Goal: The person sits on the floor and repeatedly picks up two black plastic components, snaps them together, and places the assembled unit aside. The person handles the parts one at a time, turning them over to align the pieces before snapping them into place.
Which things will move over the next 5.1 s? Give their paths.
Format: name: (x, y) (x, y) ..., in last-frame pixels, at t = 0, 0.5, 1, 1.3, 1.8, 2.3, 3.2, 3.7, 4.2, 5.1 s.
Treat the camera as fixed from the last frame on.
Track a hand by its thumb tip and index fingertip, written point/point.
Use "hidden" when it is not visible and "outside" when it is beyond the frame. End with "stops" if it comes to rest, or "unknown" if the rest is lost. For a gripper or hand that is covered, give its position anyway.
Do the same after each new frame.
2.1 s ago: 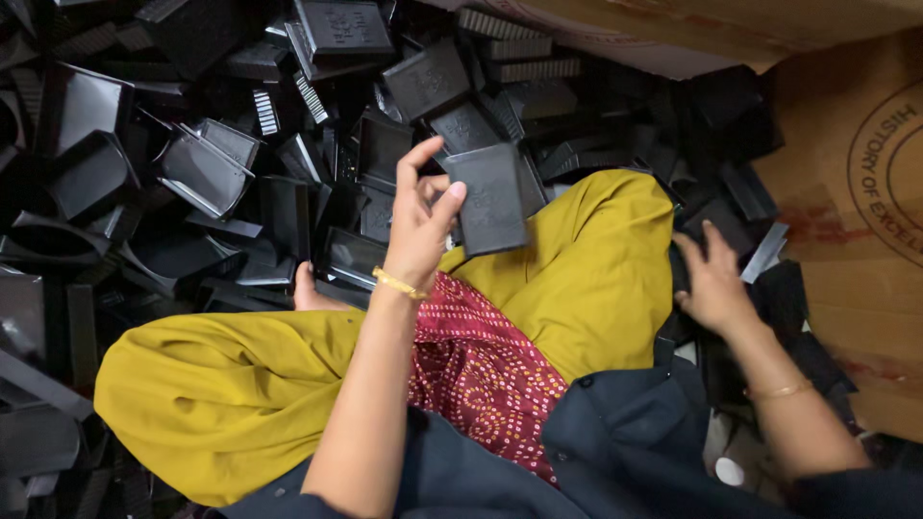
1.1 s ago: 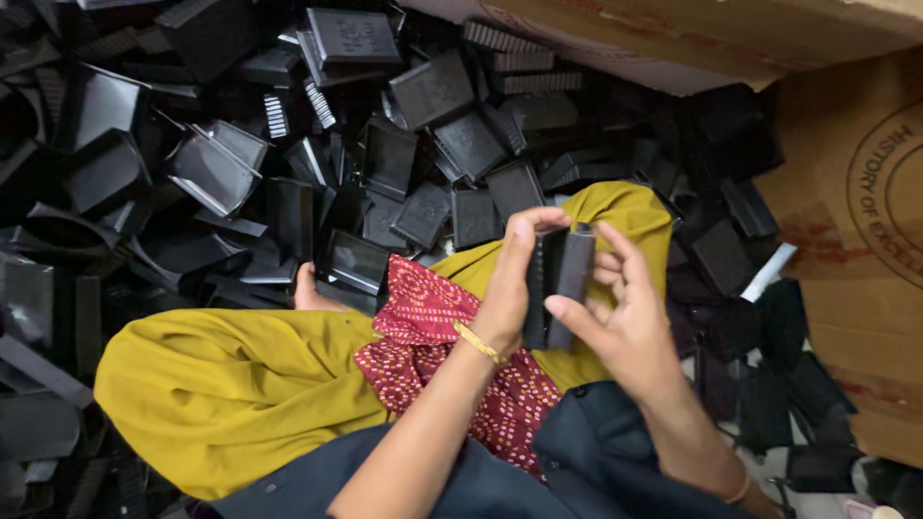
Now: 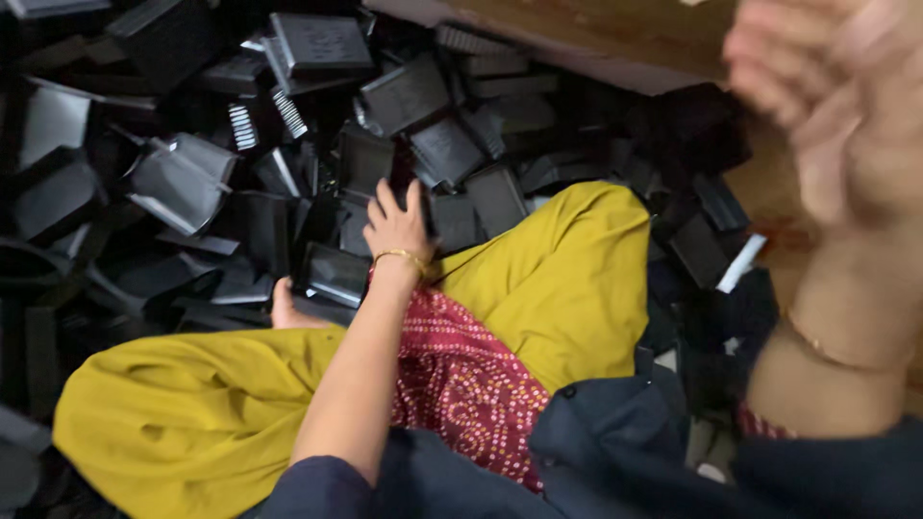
black plastic case half: (405, 209) (460, 216) (482, 273) (496, 267) (505, 282) (505, 299) hidden hidden hidden hidden
black plastic cover: hidden (666, 216) (698, 175) (627, 234) (524, 274) (518, 287) hidden hidden hidden hidden
black plastic case half: (336, 272) (336, 272) (336, 272) (336, 272) (336, 272) (336, 272) (393, 233) (516, 281) (514, 307) (514, 334)
black plastic cover: hidden hidden hidden hidden hidden hidden hidden (556, 292) (550, 304) (524, 321)
left hand: (431, 224)/(411, 176) (427, 227)/(434, 173) (433, 216)/(480, 212) (441, 210)/(482, 211) (470, 223)/(505, 214) (471, 220)/(465, 245) (372, 216)/(362, 199) (505, 247)/(531, 217) (526, 262)/(539, 251) (485, 240)/(494, 266)
right hand: (868, 44)/(808, 21) (646, 240)/(666, 187) (707, 209)/(727, 191) (616, 266)/(648, 247) (527, 318)/(539, 265) (539, 314)/(521, 293) (627, 356)/(649, 294) (603, 251)/(597, 212) (547, 302)/(572, 227) (524, 334)/(491, 295)

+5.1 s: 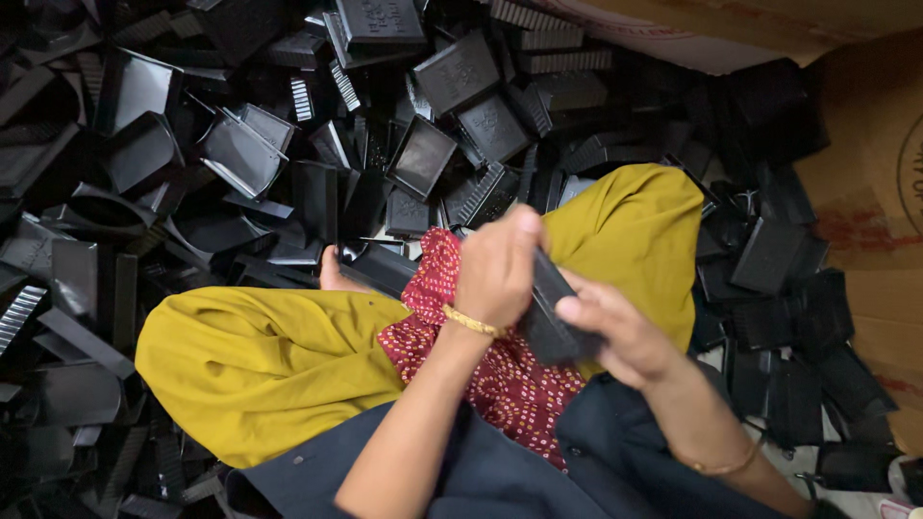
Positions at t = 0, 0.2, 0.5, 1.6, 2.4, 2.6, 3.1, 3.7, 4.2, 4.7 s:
black plastic case half: (548, 314) (520, 281) (497, 197) hidden hidden hidden hidden hidden hidden hidden
black plastic cover: (560, 303) (517, 298) (505, 204) hidden hidden hidden hidden hidden hidden hidden
black plastic case half: hidden hidden hidden (461, 248) (470, 286) (467, 299) hidden hidden hidden hidden
black plastic cover: hidden hidden hidden (489, 241) (480, 270) (478, 283) hidden hidden hidden hidden
black plastic case half: (421, 157) (421, 157) (421, 157) (421, 157) (421, 157) (421, 157) (453, 152) (413, 253) (461, 263) (367, 278)
black plastic cover: hidden hidden hidden hidden hidden hidden hidden (746, 254) (544, 217) (429, 203)
left hand: (526, 218)/(533, 246) (462, 206)/(478, 233) (412, 218)/(425, 224) (410, 205)/(446, 191) (427, 218)/(415, 247) (419, 228)/(421, 256) (481, 179)/(465, 168) (350, 215)/(402, 197) (399, 217)/(450, 206) (291, 253)/(343, 223)
right hand: (558, 315)/(528, 276) (531, 321)/(539, 280) (545, 225)/(545, 195) (484, 296)/(505, 226) (490, 313)/(502, 291) (479, 313)/(495, 297) (816, 116)/(834, 105) (699, 272)/(769, 211) (531, 258)/(564, 195) (507, 190)/(505, 184)

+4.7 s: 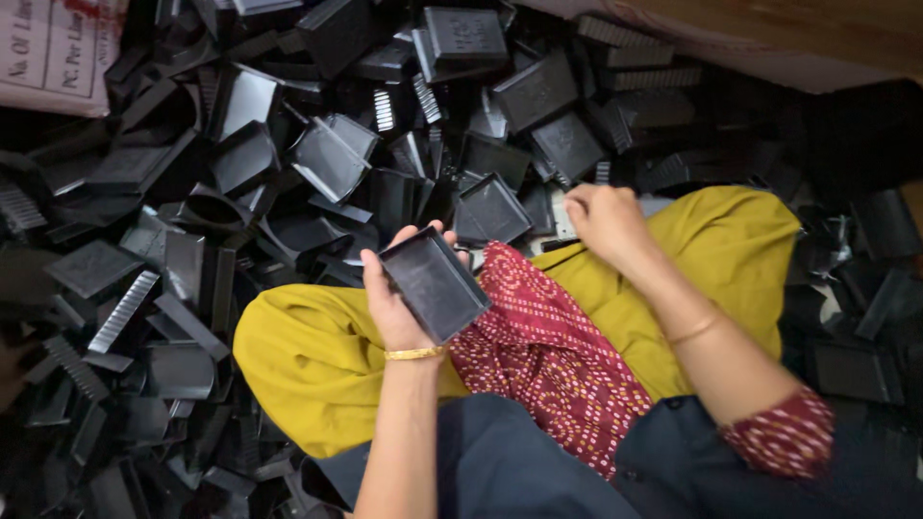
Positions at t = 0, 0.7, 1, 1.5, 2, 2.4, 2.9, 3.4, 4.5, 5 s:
black plastic case half: (434, 284) (484, 286) (439, 288) (541, 281) (542, 279) (544, 285) (537, 282) (581, 293) (528, 290) (536, 293)
black plastic case half: hidden (550, 208) (509, 194) stops
black plastic cover: hidden hidden hidden (830, 241) (858, 272) hidden hidden hidden hidden hidden
black plastic cover: hidden hidden hidden hidden hidden hidden (850, 336) outside hidden hidden
black plastic cover: hidden hidden hidden hidden hidden hidden hidden hidden (912, 426) (886, 384)
left hand: (363, 255)/(413, 229) (419, 243)/(471, 231) (370, 258)/(420, 234) (474, 225)/(539, 214) (475, 224)/(538, 213) (480, 226)/(544, 217) (470, 223)/(535, 215) (519, 221)/(589, 221) (468, 228)/(531, 232) (470, 226)/(538, 232)
right hand: (571, 202)/(569, 196) (587, 186)/(599, 165) (677, 209)/(676, 192) (784, 244)/(843, 210) (898, 285)/(899, 269) (922, 326)/outside (872, 332)/(877, 326) outside (852, 466)/outside (895, 408)/(898, 359)

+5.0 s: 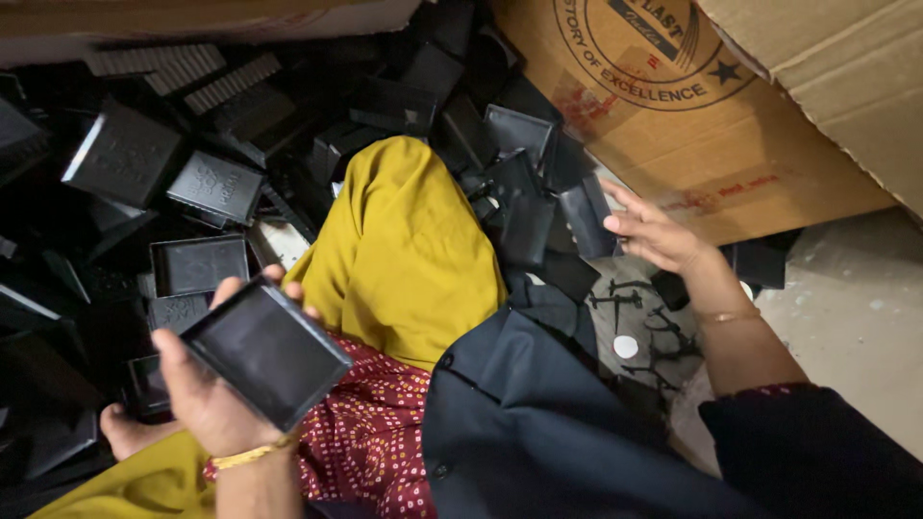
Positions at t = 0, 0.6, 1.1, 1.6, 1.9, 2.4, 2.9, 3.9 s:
black plastic case half: (268, 353) (248, 358) (354, 324) (381, 290) (376, 278) (371, 316) (243, 66) hidden
black plastic case half: (199, 265) (199, 265) (199, 265) (199, 265) (199, 265) (199, 265) (199, 265) (304, 273)
black plastic cover: (588, 216) (569, 177) stops
black plastic cover: hidden (674, 283) (623, 207) (484, 227) (400, 267) (381, 302) (259, 63) hidden
left hand: (151, 338)/(240, 290) (139, 356)/(222, 301) (258, 278)/(346, 249) (297, 248)/(360, 222) (354, 237)/(362, 211) (328, 254)/(304, 266) (232, 275)/(225, 265) (235, 256)/(269, 219)
right hand: (611, 222)/(600, 185) (677, 260)/(669, 239) (633, 202)/(638, 175) (488, 265)/(474, 171) (415, 313)/(405, 208) (410, 325)/(367, 290) (309, 89)/(338, 84) (481, 160)/(507, 100)

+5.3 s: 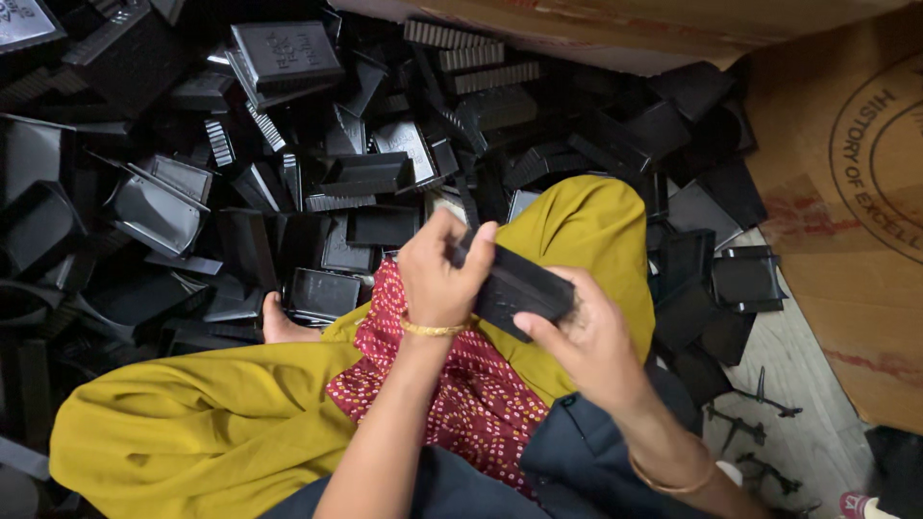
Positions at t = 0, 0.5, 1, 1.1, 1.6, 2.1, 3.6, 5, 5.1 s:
black plastic case half: (508, 293) outside hidden hidden hidden hidden hidden hidden hidden
black plastic cover: (525, 280) outside hidden hidden hidden hidden hidden hidden hidden
black plastic case half: (366, 174) (370, 178) (463, 222) (458, 238) (526, 256) (528, 276) hidden hidden hidden
black plastic tray: hidden hidden hidden (635, 149) (614, 139) stops
black plastic cover: hidden hidden hidden hidden (644, 217) (546, 277) hidden hidden hidden
black plastic case half: (381, 226) (381, 226) (381, 226) (381, 226) (381, 226) (381, 226) (482, 254) (537, 290) (534, 292)
black plastic cover: hidden hidden hidden hidden hidden hidden (645, 239) (551, 277) (549, 279)
left hand: (492, 226)/(463, 246) (413, 209)/(403, 201) (420, 209)/(422, 175) (399, 204)/(436, 183) (486, 188)/(535, 176) (499, 209)/(526, 211) (417, 201)/(473, 176) (490, 202)/(481, 232) (484, 205)/(477, 235)
right hand: (529, 322)/(534, 280) outside (727, 142)/(734, 113) (726, 180)/(733, 148) (622, 235)/(652, 211) (555, 293)/(540, 256) (642, 270)/(668, 221) (549, 322)/(550, 274) (539, 322)/(546, 284)

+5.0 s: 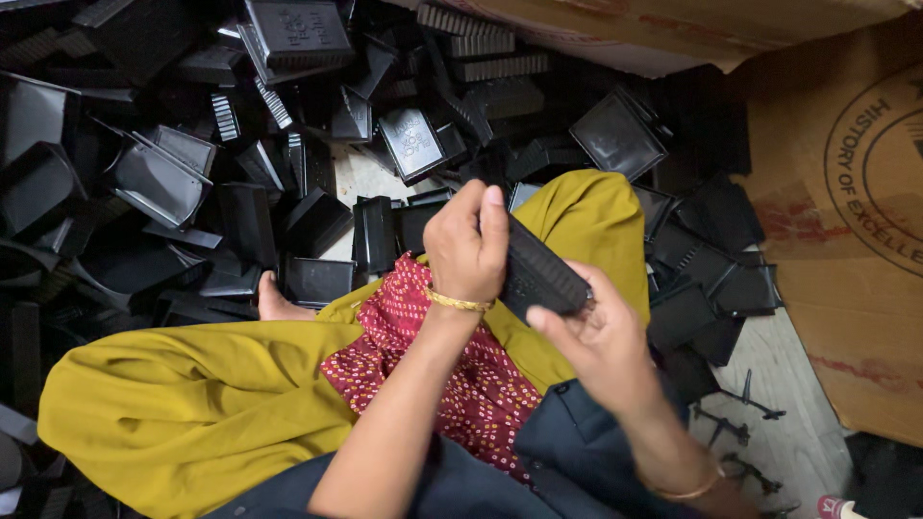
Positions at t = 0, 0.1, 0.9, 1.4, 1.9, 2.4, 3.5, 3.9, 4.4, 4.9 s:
black plastic case half: (375, 234) (375, 234) (446, 189) (505, 245) (551, 268) (523, 280) hidden hidden hidden hidden
black plastic cover: hidden hidden hidden (644, 274) (573, 262) (536, 269) hidden hidden hidden hidden
black plastic case half: hidden hidden hidden (421, 224) (421, 224) (421, 224) (471, 209) (510, 245) (542, 262) (533, 269)
black plastic cover: hidden hidden hidden hidden hidden hidden (696, 285) (615, 308) (575, 262) (543, 263)
left hand: (493, 190)/(482, 221) (487, 192)/(478, 223) (433, 203)/(414, 154) (454, 180)/(509, 179) (535, 209)/(565, 204) (468, 195)/(473, 216) (441, 178)/(426, 145) (455, 180)/(492, 159) (493, 178)/(556, 184) (464, 179)/(493, 213)
right hand: (545, 313)/(548, 267) (535, 313)/(543, 276) (681, 325)/(651, 271) (635, 298)/(654, 251) (565, 307)/(595, 237) (534, 315)/(545, 278) (686, 269)/(697, 268) (606, 333)/(621, 278) (565, 320)/(605, 237) (539, 315)/(548, 265)

